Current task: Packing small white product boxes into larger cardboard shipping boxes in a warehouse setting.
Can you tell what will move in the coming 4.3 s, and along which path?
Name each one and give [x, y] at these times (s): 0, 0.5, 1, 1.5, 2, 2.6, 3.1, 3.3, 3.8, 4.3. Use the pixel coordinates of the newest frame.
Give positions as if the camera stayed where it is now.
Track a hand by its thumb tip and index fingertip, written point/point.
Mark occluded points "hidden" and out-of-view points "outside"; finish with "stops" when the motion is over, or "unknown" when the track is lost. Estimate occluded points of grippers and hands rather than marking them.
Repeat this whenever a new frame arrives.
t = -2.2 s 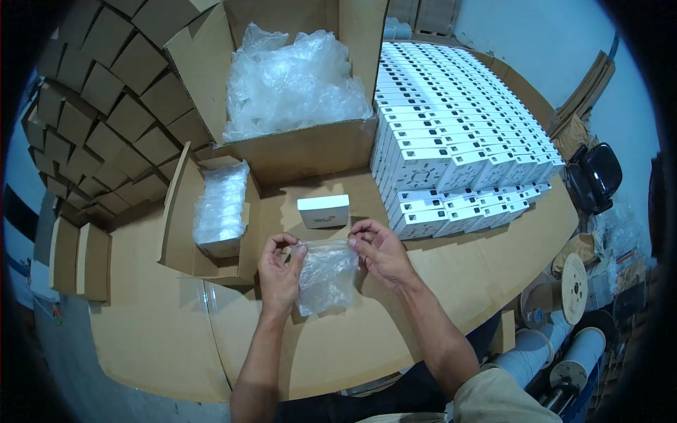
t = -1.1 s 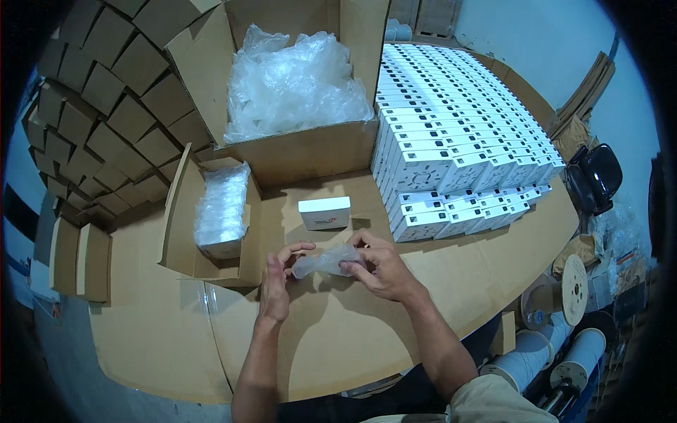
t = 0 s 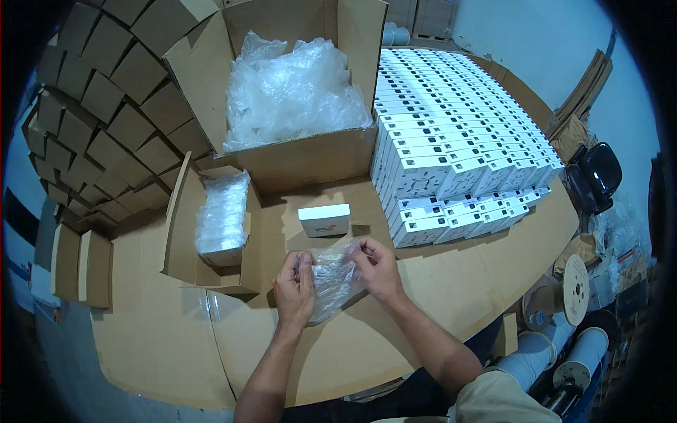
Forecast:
small white product box: [325, 220] [325, 220] [325, 220] [325, 220] [325, 220] [325, 220] [325, 220] [325, 220] [325, 221] [334, 195]
left hand: [305, 254]/[312, 264] [301, 251]/[310, 257] [319, 268]/[322, 269] [292, 268]/[288, 264] [323, 274]/[314, 261] [318, 272]/[310, 259] [334, 290]/[316, 265] [335, 294]/[319, 266] [331, 286]/[313, 260] [328, 284]/[309, 257]
right hand: [348, 248]/[345, 256] [359, 243]/[357, 249] [354, 245]/[353, 251] [367, 241]/[362, 248] [353, 240]/[356, 230] [343, 267]/[342, 259] [329, 272]/[323, 263] [330, 258]/[323, 251] [352, 226]/[342, 206] [358, 217]/[370, 202]

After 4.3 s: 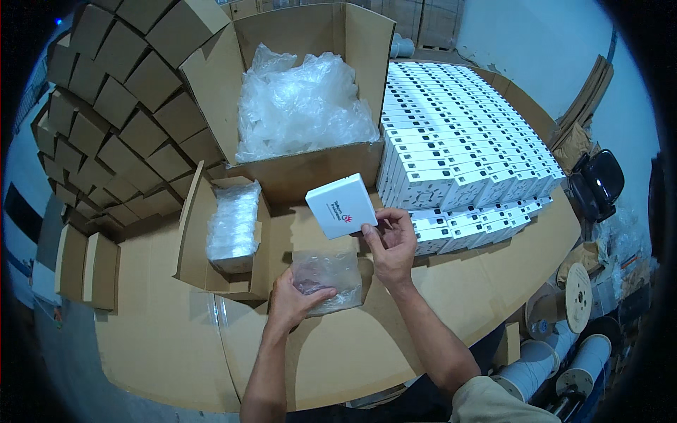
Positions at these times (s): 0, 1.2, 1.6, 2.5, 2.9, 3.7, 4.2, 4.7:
clear plastic bag: [328, 280] [330, 289] [334, 285] [330, 269] [326, 250] [327, 258] [338, 260] [330, 261]
small white product box: [342, 206] [328, 248] [331, 258] [331, 273] [328, 253] [329, 260] [338, 261] [330, 262]
left hand: [335, 292]/[316, 266] [334, 287]/[317, 264] [338, 282]/[323, 266] [299, 252]/[313, 251] [317, 253]/[311, 239] [309, 253]/[302, 256] [322, 265]/[319, 252] [331, 266]/[320, 247]
right hand: [364, 228]/[376, 214] [353, 241]/[360, 231] [351, 241]/[355, 235] [346, 242]/[335, 243] [347, 244]/[339, 229] [350, 246]/[348, 229] [344, 262]/[339, 251] [347, 261]/[339, 246]

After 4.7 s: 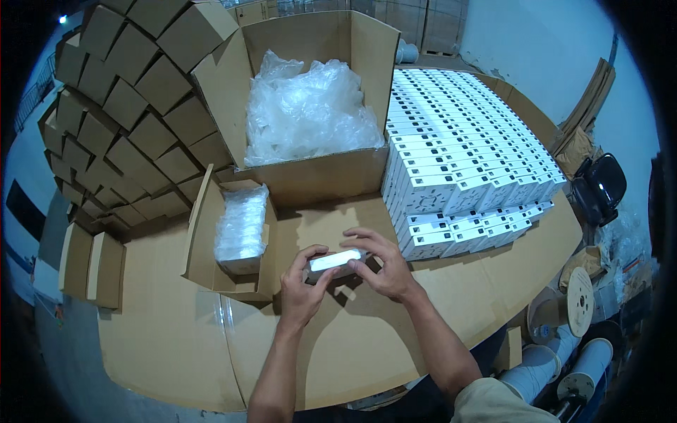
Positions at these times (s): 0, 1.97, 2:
clear plastic bag: [335, 263] [235, 267] [237, 264]
small white product box: [335, 264] [236, 270] [238, 268]
left hand: [336, 268]/[326, 250] [347, 352]/[317, 319] [347, 352]/[318, 318]
right hand: [353, 264]/[345, 249] [254, 269]/[253, 257] [253, 270]/[253, 256]

